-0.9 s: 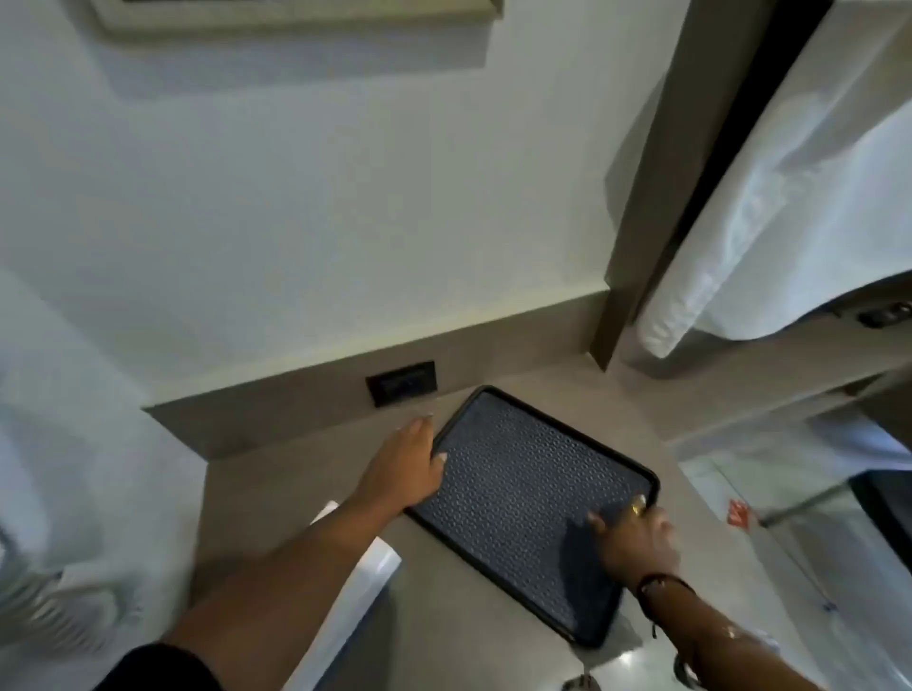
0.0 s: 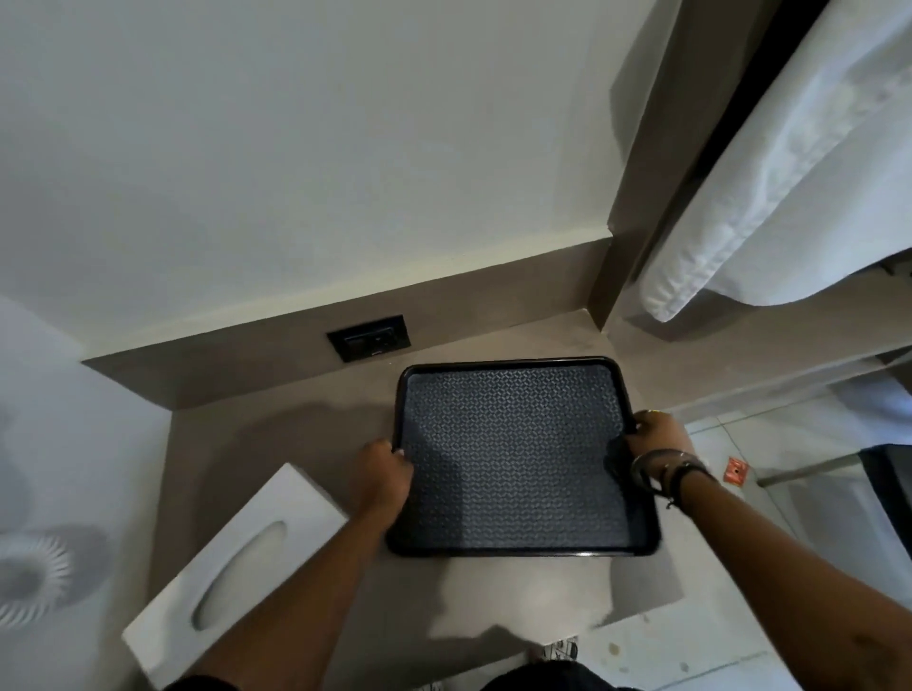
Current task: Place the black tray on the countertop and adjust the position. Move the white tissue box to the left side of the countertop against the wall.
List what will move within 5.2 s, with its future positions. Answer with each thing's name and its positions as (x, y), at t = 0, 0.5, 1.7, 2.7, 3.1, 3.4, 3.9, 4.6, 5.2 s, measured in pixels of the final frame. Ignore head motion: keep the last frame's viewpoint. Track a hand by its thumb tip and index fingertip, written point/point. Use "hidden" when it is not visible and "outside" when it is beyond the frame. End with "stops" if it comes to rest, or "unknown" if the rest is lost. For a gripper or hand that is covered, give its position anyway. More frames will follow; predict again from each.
black textured tray: (517, 456) (513, 473) (515, 470) (490, 408) stops
white tissue box: (239, 576) (239, 576) (239, 576) (239, 576) (239, 576) (239, 576) (239, 576) (240, 574) (190, 488)
left hand: (397, 455)/(396, 473) (398, 497)/(400, 516) (536, 634)/(489, 570) (500, 538)/(461, 486) (495, 537)/(455, 481) (445, 547)/(396, 491) (316, 606)/(244, 514) (293, 596)/(228, 506) (244, 471)/(141, 473)
right hand: (623, 443)/(623, 438) (610, 443)/(604, 434) (569, 615)/(572, 550) (526, 516)/(531, 465) (520, 524)/(525, 473) (486, 585)/(491, 528) (437, 616)/(464, 544) (434, 617)/(462, 544) (439, 607)/(463, 539)

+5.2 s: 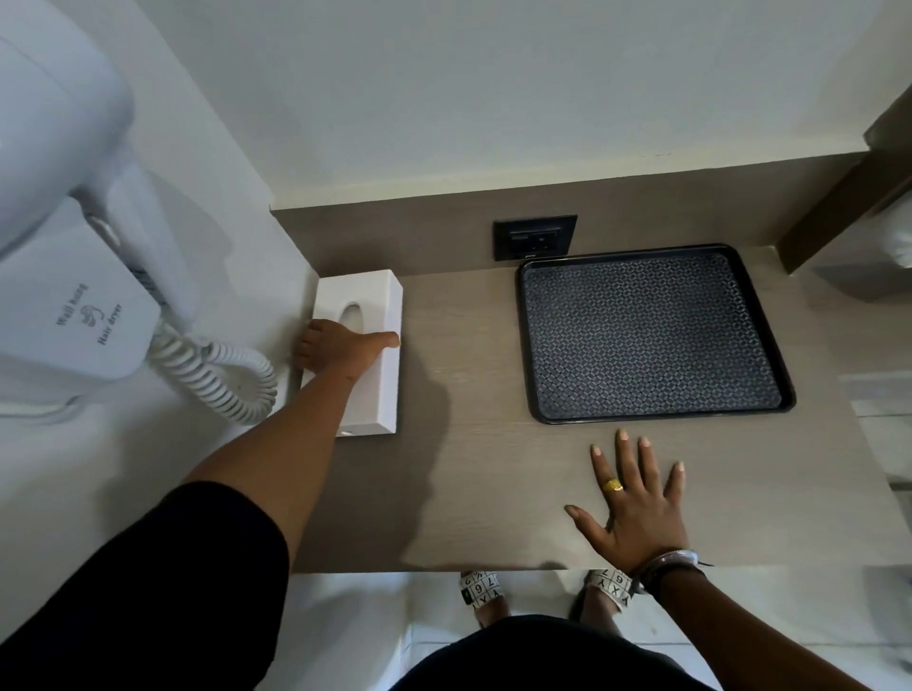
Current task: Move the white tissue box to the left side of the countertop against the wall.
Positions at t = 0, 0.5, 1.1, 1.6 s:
white tissue box: (352, 349) (349, 338) (348, 334) (340, 334)
left hand: (401, 344)/(310, 327) (397, 332)/(309, 318) (412, 369)/(358, 324) (379, 370)/(333, 333)

